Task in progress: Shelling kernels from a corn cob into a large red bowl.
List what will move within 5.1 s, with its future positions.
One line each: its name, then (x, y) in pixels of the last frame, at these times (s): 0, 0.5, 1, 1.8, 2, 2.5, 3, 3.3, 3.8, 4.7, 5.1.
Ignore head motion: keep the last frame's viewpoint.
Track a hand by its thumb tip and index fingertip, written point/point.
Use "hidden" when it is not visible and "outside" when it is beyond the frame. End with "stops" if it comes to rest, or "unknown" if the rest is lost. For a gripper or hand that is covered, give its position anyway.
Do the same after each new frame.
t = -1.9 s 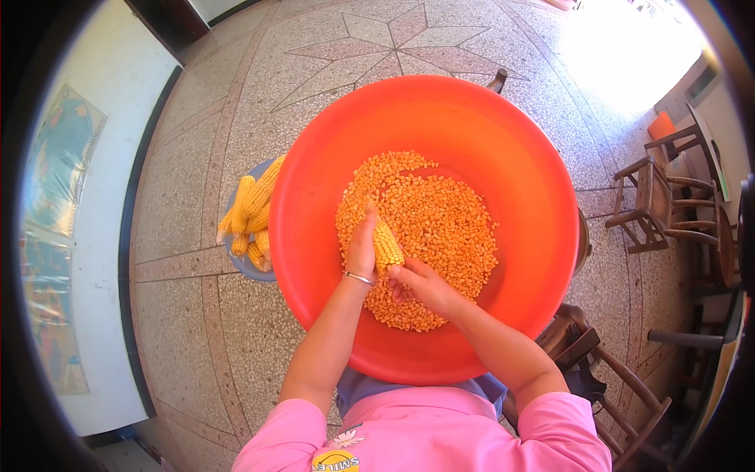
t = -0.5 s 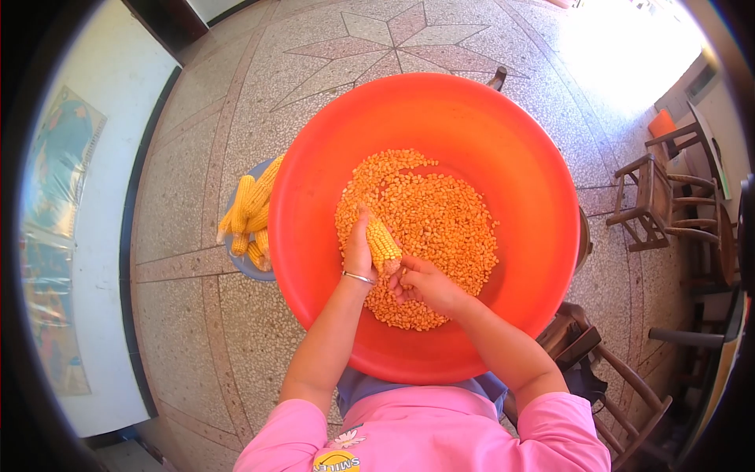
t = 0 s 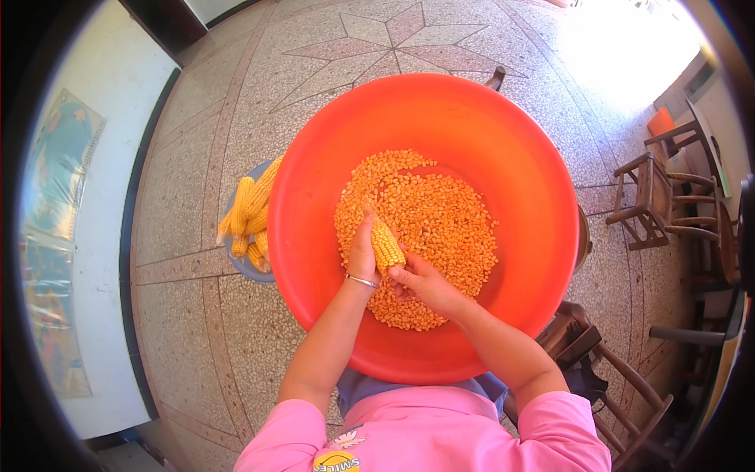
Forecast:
left hand: (369, 215)/(385, 223) (374, 215)/(385, 222) (363, 214)/(381, 219) (361, 216)/(378, 222) (359, 216)/(376, 222) (355, 218)/(371, 221) (351, 218)/(367, 221) (352, 216)/(369, 220) (360, 215)/(376, 221) (366, 216)/(381, 222) (367, 215)/(381, 223)

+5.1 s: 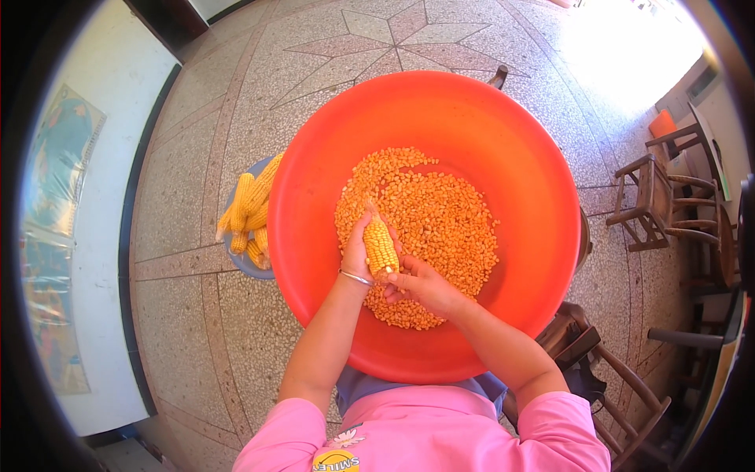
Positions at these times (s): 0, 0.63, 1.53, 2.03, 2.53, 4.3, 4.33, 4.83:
left hand: (367, 212)/(382, 220) (377, 214)/(389, 223) (383, 216)/(392, 225) (383, 214)/(400, 224) (381, 213)/(400, 220) (375, 214)/(393, 217) stops

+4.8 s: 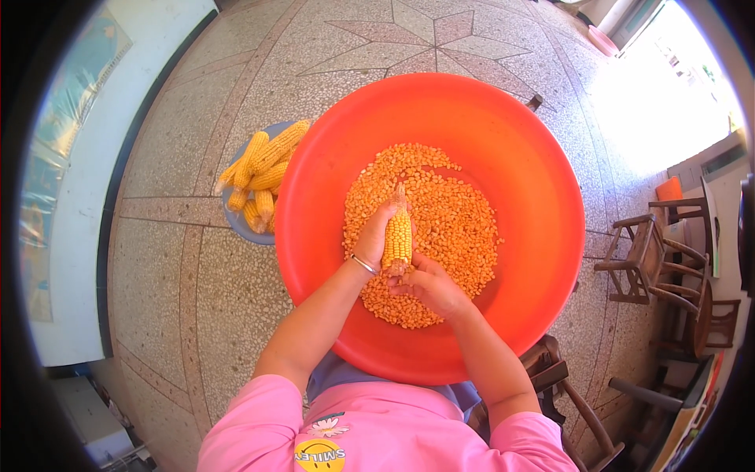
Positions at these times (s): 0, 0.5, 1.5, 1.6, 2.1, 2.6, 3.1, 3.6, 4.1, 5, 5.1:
left hand: (392, 205)/(407, 208) (395, 207)/(409, 214) (398, 207)/(409, 214) (400, 208)/(409, 214) (404, 210)/(409, 217) (402, 208)/(410, 214) (401, 209)/(410, 214) (405, 211)/(412, 211) (408, 214)/(408, 213) stops
right hand: (404, 262)/(392, 261) (404, 261)/(391, 264) (403, 266)/(394, 266) (401, 266)/(393, 266) (404, 259)/(394, 264) (401, 260)/(392, 264) (401, 258)/(395, 263) (404, 259)/(393, 271) (399, 262)/(394, 268) (395, 263)/(396, 275) (396, 264)/(395, 276)

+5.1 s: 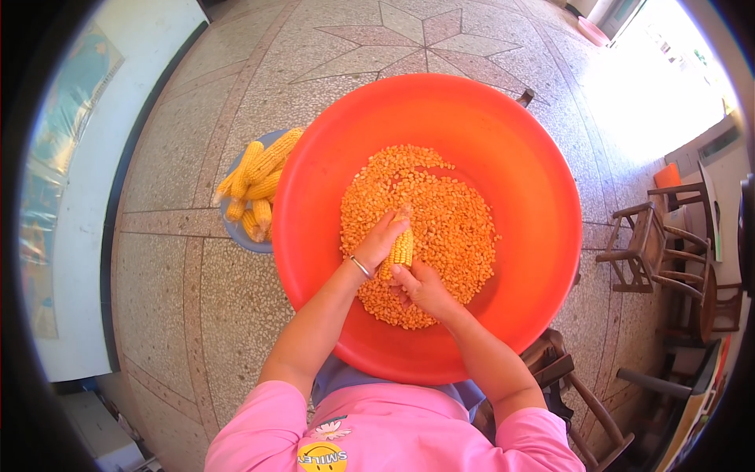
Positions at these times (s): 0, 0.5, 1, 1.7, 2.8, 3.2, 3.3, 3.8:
left hand: (407, 219)/(409, 215) (404, 217)/(408, 216) (397, 211)/(405, 211) (392, 205)/(406, 208) (398, 212)/(408, 210) (396, 210)/(407, 214) (396, 210)/(407, 214) (407, 217)/(410, 213)
right hand: (394, 266)/(394, 278) (398, 262)/(391, 270) (400, 263)/(391, 271) (403, 257)/(393, 260) stops

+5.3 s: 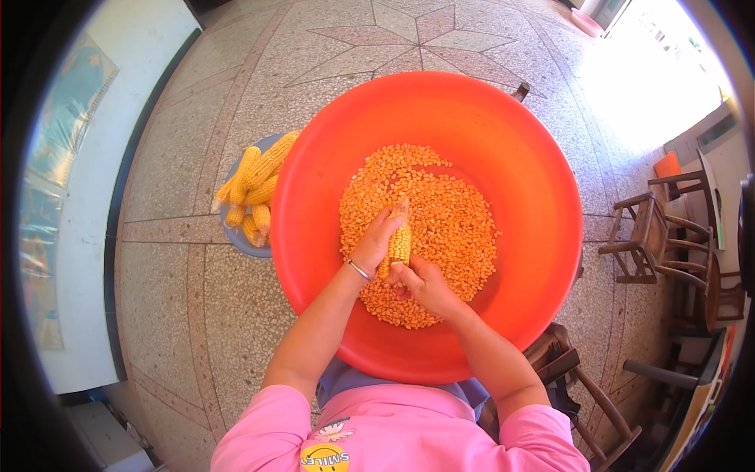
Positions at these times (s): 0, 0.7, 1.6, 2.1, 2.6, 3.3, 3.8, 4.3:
partly shelled yellow corn cob: (400, 242) (409, 247) (398, 234) (430, 240) (419, 252) stops
left hand: (399, 216)/(405, 214) (407, 221)/(417, 219) (392, 209)/(402, 216) (426, 241)/(435, 248) (412, 264)/(419, 253) (411, 254)/(427, 263) (411, 263)/(427, 262) (427, 268)/(424, 264)
right hand: (396, 265)/(392, 270) (391, 273)/(391, 265) (406, 253)/(410, 241) (443, 221)/(428, 220) (430, 231)/(414, 235) (432, 232)/(420, 232) (435, 231)/(422, 235) (428, 235)/(424, 232)

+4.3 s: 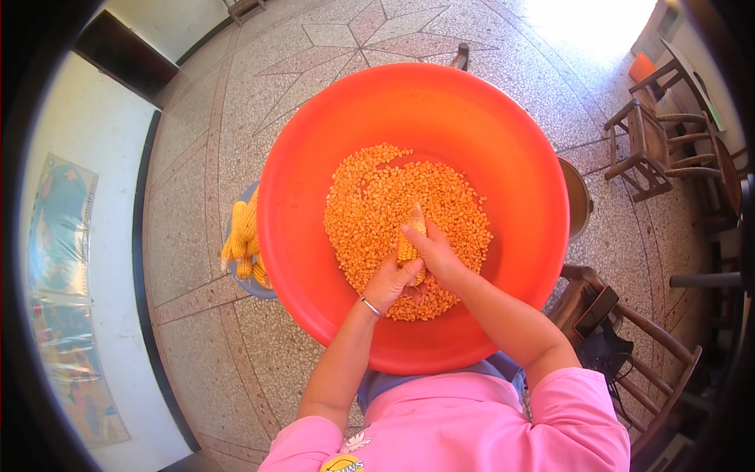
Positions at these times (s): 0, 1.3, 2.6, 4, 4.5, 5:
left hand: (418, 258)/(419, 254) (417, 265)/(410, 238) (414, 256)/(410, 235) (410, 258)/(421, 245) (411, 258)/(423, 253) (402, 259)/(420, 250)
right hand: (410, 226)/(410, 224) (416, 225)/(410, 226) (420, 218)/(405, 224) (421, 220)/(402, 232) stops

